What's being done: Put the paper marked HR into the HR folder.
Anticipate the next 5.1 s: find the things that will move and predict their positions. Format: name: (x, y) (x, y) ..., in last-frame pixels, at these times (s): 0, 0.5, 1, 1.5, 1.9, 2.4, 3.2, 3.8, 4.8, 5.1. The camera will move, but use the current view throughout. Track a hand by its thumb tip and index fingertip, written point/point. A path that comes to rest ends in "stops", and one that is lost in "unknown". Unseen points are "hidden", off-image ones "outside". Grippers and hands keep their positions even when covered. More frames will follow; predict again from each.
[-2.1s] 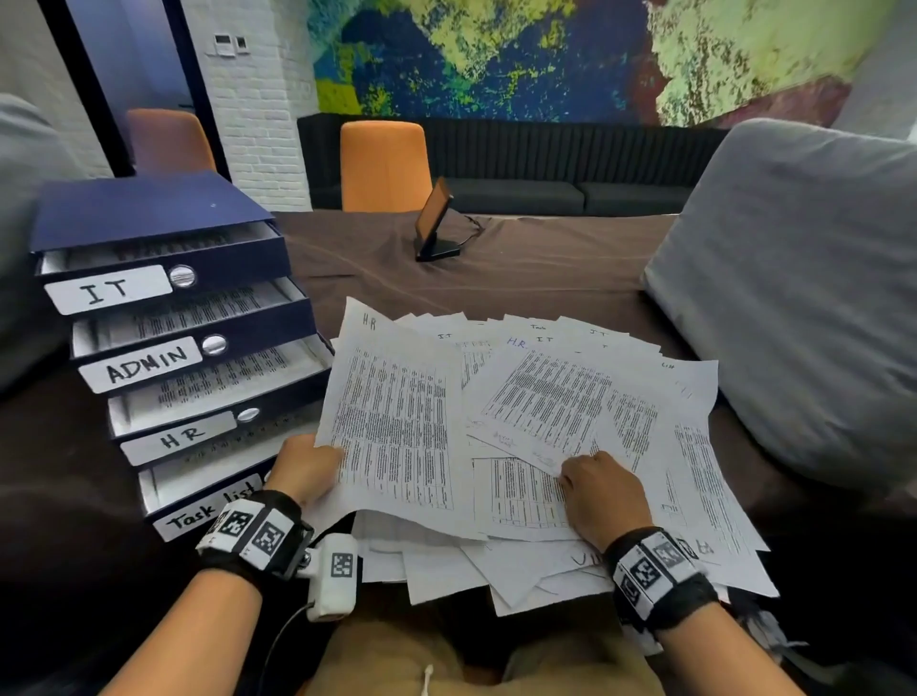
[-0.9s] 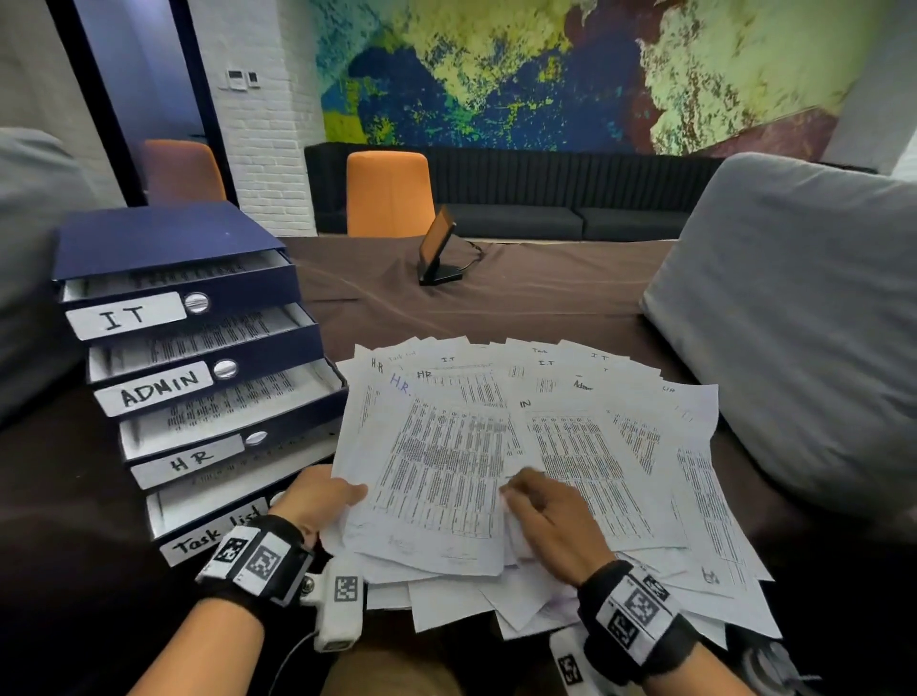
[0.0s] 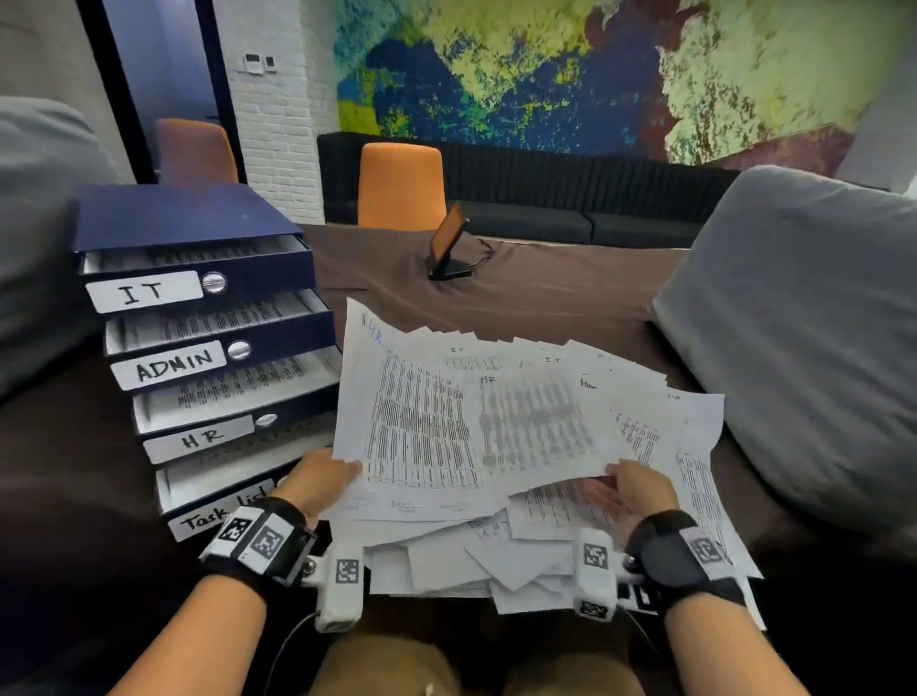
papers marked HR: (415, 428) (438, 440) (432, 435) (445, 461) (485, 417) (499, 392) (472, 365) (430, 401) (275, 387) (238, 390)
sheet marked HR in blue: (420, 426) (442, 440) (437, 434) (472, 351) (506, 269) hidden hidden hidden hidden hidden
sheet marked HR in black: (534, 420) (591, 437) (606, 437) (459, 462) (489, 420) (505, 407) (486, 388) (437, 401) (275, 387) (238, 390)
left hand: (354, 466)/(360, 466) (371, 494)/(380, 491) (369, 478)/(378, 469) (400, 444)/(405, 461) (432, 436)/(422, 424) (451, 365)/(447, 354) (402, 312)/(404, 311) (218, 386)/(318, 359) (193, 398)/(261, 383) (297, 386)/(310, 390)
right hand: (606, 471)/(600, 465) (653, 510)/(650, 499) (637, 497)/(632, 495) (513, 516)/(507, 513) (554, 450)/(578, 429) (548, 393)/(541, 373) (558, 423)/(553, 419) (525, 432)/(525, 431) (374, 361)/(374, 401) (403, 381)/(404, 408)

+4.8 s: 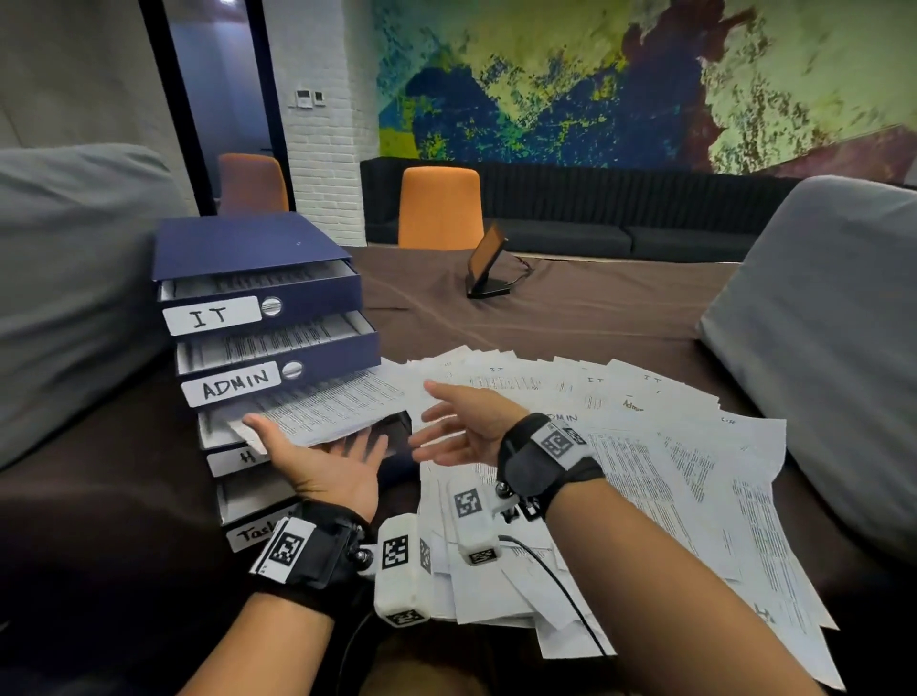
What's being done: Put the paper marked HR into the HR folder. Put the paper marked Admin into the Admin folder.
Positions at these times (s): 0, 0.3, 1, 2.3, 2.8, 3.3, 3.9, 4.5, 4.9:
papers marked HR: (327, 406) (292, 410) stops
sheet marked HR in black: (327, 406) (292, 410) hidden hidden hidden hidden hidden hidden hidden
papers marked Admin: (630, 474) (630, 474) (630, 474) (481, 500) (480, 496) (489, 509) (476, 506) (483, 496) (474, 488)
sheet marked Admin: hidden hidden (684, 457) (663, 456) (649, 464) (654, 476) (509, 504) (486, 494) (476, 486)
sheet marked Admin: hidden (543, 429) (543, 429) (543, 429) (543, 429) (543, 429) (543, 429) (543, 428) (660, 403)
left hand: (254, 417)/(313, 402) (347, 406)/(359, 410) (443, 443)/(455, 450) (441, 513)/(441, 503) (427, 513)/(433, 498) (425, 509)/(440, 498) (434, 518)/(441, 505) (446, 516)/(455, 507) (419, 518)/(436, 512)
right hand: (421, 383)/(420, 422) (449, 402)/(449, 429) (544, 444)/(550, 460) (585, 450)/(622, 454) (587, 510)/(601, 486) (608, 525)/(600, 516) (503, 496)/(509, 493) (582, 480)/(592, 483) (742, 470)/(739, 474)

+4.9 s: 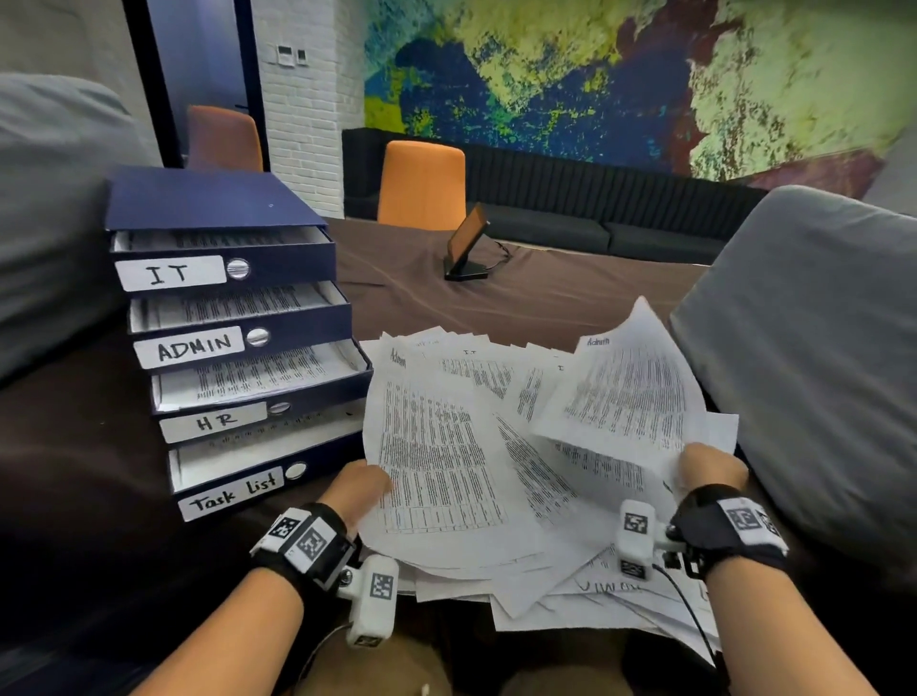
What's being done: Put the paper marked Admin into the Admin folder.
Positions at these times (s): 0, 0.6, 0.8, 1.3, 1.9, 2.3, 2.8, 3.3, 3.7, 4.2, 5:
papers marked Admin: (437, 462) (450, 459) (447, 456) (393, 410) (508, 323) (508, 404) (510, 394) (464, 376) (389, 345) (346, 316) (232, 305)
sheet marked Admin: (623, 390) (479, 456) (465, 454) (421, 413) (552, 322) (545, 401) (544, 390) (478, 371) (385, 339) (334, 308) hidden
left hand: (381, 492)/(398, 487) (400, 498)/(409, 493) (384, 489)/(393, 485) (380, 444)/(396, 466) (452, 346)/(446, 345) (483, 363)/(465, 343) (480, 326)/(484, 318) (385, 333)/(389, 324) (227, 278)/(304, 285) (176, 289)/(273, 263) (274, 308)/(292, 301)
right hand: (693, 458)/(691, 462) (523, 462)/(537, 492) (580, 431)/(566, 448) (561, 458)/(570, 463) (575, 362)/(573, 368) (574, 367)/(569, 349) (576, 356)/(572, 339) (548, 464)/(543, 465) (496, 385)/(485, 386) (448, 327)/(438, 318) (384, 341)/(386, 361)

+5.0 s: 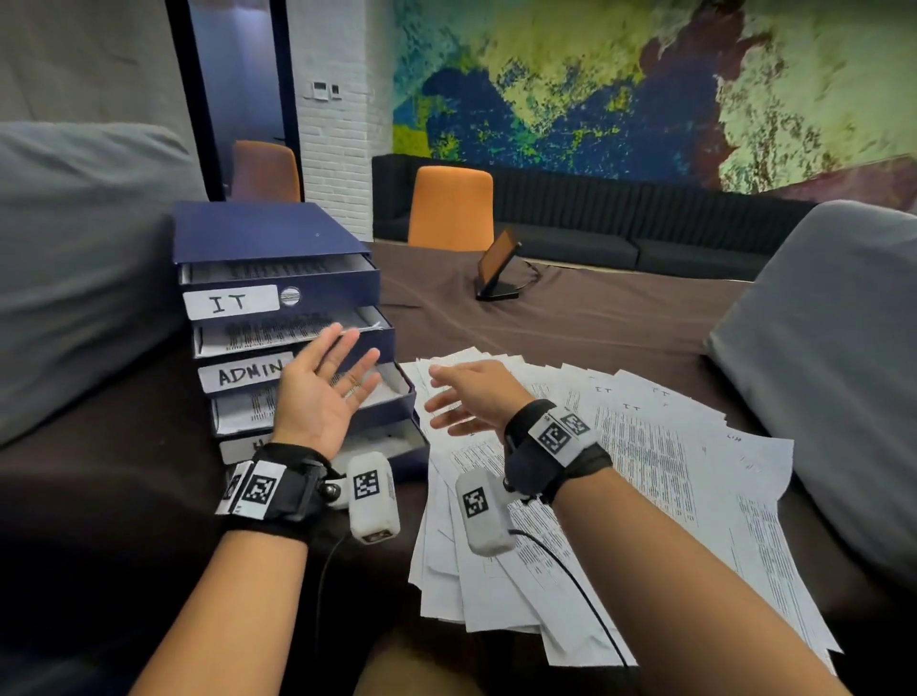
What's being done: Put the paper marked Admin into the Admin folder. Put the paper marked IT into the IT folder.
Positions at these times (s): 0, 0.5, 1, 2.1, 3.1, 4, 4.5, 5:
papers marked IT: (530, 531) (530, 531) (530, 531) (537, 463) (515, 494) (508, 487) stops
sheet marked IT: (645, 452) (645, 452) (645, 452) (645, 452) (595, 450) (495, 482) (489, 482) hidden
sheet marked IT: hidden hidden hidden hidden hidden (628, 441) (617, 441) (493, 470)
left hand: (328, 335)/(343, 327) (318, 327)/(319, 324) (464, 405)/(472, 410) (476, 490)/(485, 483) (449, 474)/(453, 483) (459, 512)/(452, 501) (435, 509)/(442, 505) (453, 452)/(449, 477)
right hand: (431, 366)/(432, 385) (477, 400)/(476, 416) (517, 427)/(518, 442) (606, 463)/(599, 483) (552, 484)/(550, 502) (628, 495)/(637, 489) (662, 503)/(667, 501) (565, 520)/(559, 518)

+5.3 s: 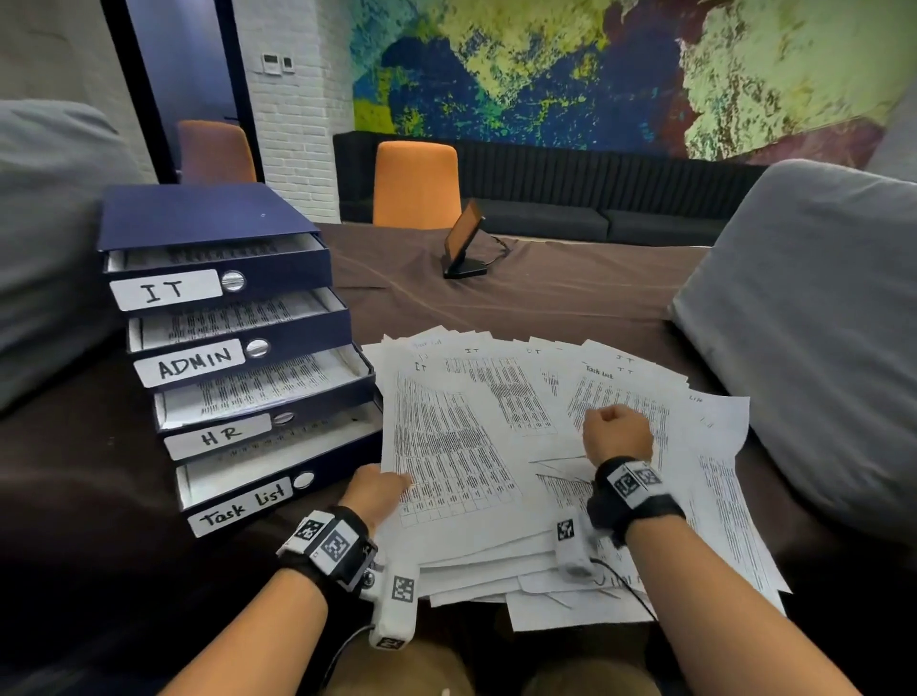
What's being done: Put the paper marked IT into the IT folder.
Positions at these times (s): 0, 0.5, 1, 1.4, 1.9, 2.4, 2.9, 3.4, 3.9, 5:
papers marked IT: (451, 452) (450, 454) (456, 452) (452, 450) (461, 442) (527, 327) (524, 374) (527, 379) (462, 343) (363, 293)
sheet marked IT: (504, 390) (545, 403) (581, 415) (604, 421) (480, 435) (573, 323) (580, 372) (592, 377) (505, 337) (354, 288)
left hand: (406, 481)/(409, 482) (409, 479)/(414, 477) (403, 483)/(410, 481) (401, 481)/(410, 483) (426, 471)/(431, 458) (464, 369)/(468, 373) (486, 345)/(479, 333) (497, 345)/(485, 327) (426, 344)/(419, 336) (161, 228)/(278, 219)

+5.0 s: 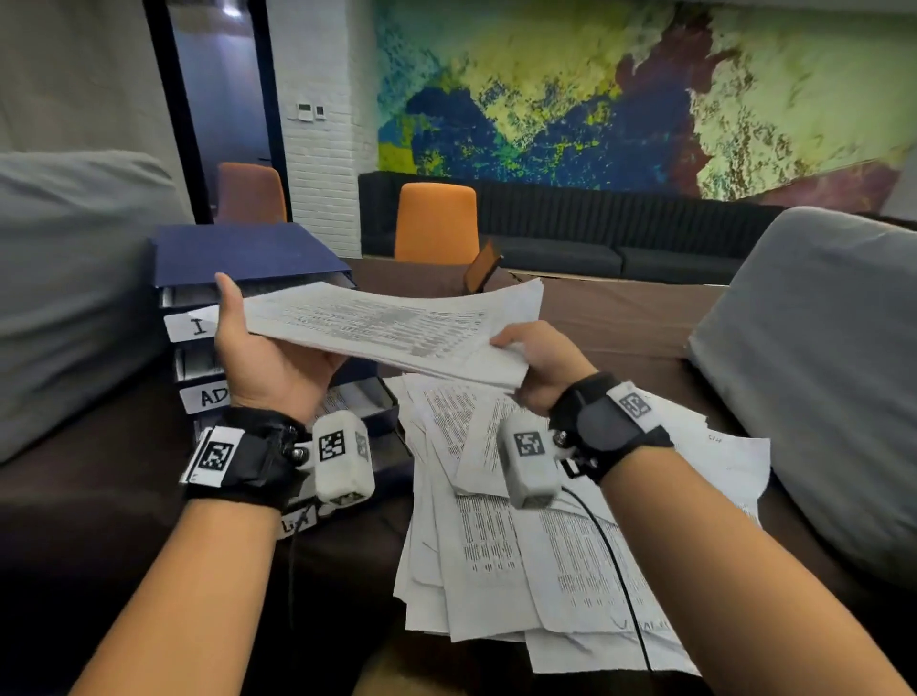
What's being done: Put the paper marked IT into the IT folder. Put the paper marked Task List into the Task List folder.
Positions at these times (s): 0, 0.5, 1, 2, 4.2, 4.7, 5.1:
papers marked IT: (394, 330) (292, 301) (322, 291) (251, 290) stops
paper marked Task List: (643, 452) (643, 452) (643, 452) (643, 452) (482, 473) stops
printed sheet: hidden hidden hidden hidden (548, 434) (561, 437) (572, 440)
left hand: (224, 273)/(324, 265) (206, 294)/(313, 297) (217, 302)/(299, 312) (318, 292)/(322, 284) (425, 516)/(441, 498) stops
right hand: (494, 348)/(478, 340) (344, 261)/(326, 295) (372, 281)/(362, 295) (403, 370)/(405, 387) (571, 496)/(591, 487) unknown

